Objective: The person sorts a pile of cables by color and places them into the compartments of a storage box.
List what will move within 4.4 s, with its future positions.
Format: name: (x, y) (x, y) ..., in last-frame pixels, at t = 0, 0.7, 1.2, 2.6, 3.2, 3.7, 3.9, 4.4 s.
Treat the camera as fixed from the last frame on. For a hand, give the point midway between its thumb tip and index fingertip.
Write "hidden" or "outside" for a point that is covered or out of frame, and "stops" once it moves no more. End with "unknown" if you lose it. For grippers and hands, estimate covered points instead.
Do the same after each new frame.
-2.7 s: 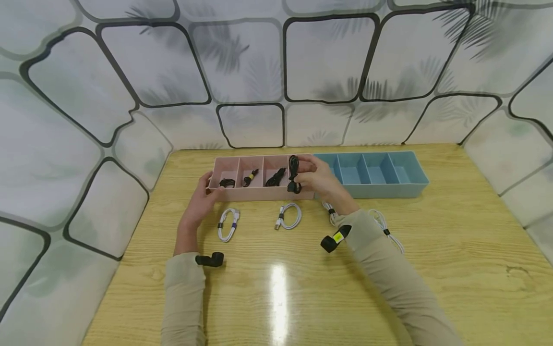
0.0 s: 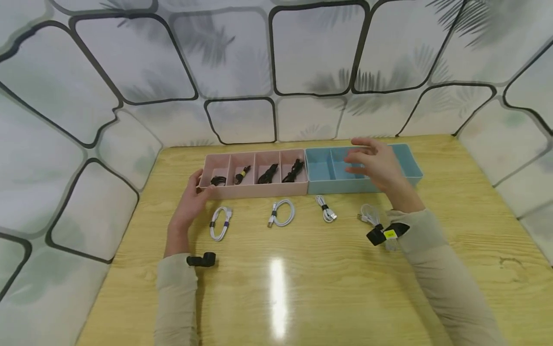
long white cable bundle with black tie: (372, 217) (372, 217) (372, 217) (371, 207) (360, 190) (343, 169) (336, 164) (325, 163)
right hand: (348, 147) (368, 175) (374, 202) (365, 199) (358, 178) (347, 157) (342, 154) (332, 153)

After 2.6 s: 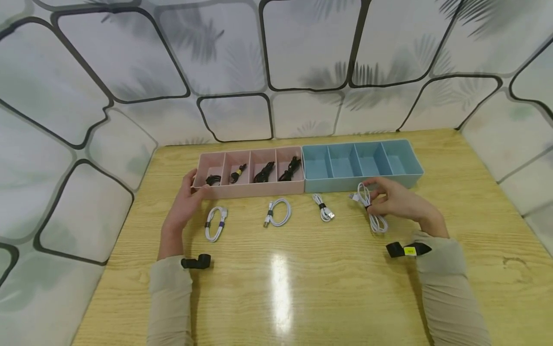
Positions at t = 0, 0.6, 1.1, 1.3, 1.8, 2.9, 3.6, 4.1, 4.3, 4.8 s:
long white cable bundle with black tie: (369, 207) (358, 189) (340, 167) (333, 162) (322, 161) (314, 168) stops
right hand: (364, 198) (357, 176) (345, 155) (340, 151) (329, 150) (328, 151) (334, 153) (337, 156) (336, 161) (331, 176)

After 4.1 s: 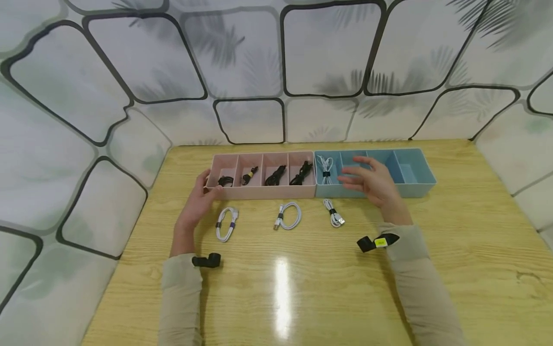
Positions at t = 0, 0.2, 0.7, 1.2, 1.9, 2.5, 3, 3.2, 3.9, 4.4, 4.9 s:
small white cable bundle with black tie: (334, 212) (334, 212) (334, 212) (334, 212) (333, 213) (332, 212) (330, 211) (331, 210) (342, 195) (353, 179) (360, 165)
right hand: (350, 161) (348, 167) (343, 182) (336, 190) (327, 206) (326, 213) (328, 213) (331, 212) (344, 193) (355, 177) (362, 165)

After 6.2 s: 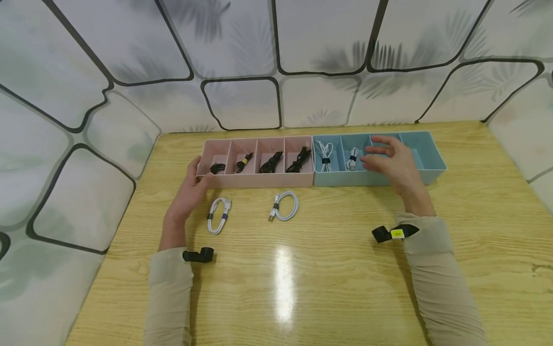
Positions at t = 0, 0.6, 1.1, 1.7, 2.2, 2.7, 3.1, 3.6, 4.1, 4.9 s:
round coiled white cable: (285, 206) (285, 206) (285, 206) (285, 206) (285, 206) (285, 206) (287, 206) (296, 210) (301, 209) (319, 180)
right hand: (368, 147) (368, 146) (361, 146) (342, 160) (304, 196) (291, 206) (294, 213) (302, 210) (306, 203) (325, 177)

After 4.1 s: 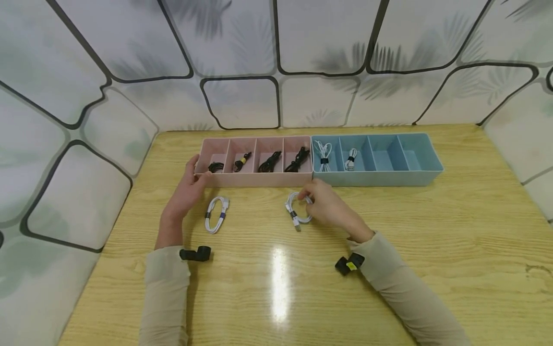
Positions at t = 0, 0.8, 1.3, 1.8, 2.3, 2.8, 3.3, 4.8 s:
round coiled white cable: (299, 209) (317, 180) (359, 152) (389, 145) (396, 151) (393, 153) (382, 159) (382, 159)
right hand: (305, 202) (323, 177) (364, 150) (394, 146) (403, 148) (403, 148) (399, 147) (231, 217)

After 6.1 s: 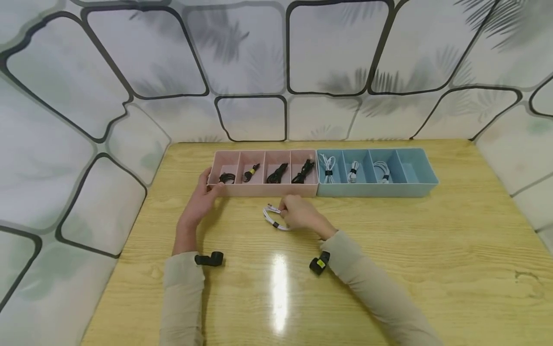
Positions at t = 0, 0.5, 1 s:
oval coiled white cable with two ties: (276, 217) (316, 201) (376, 162)
right hand: (281, 213) (320, 195) (380, 161)

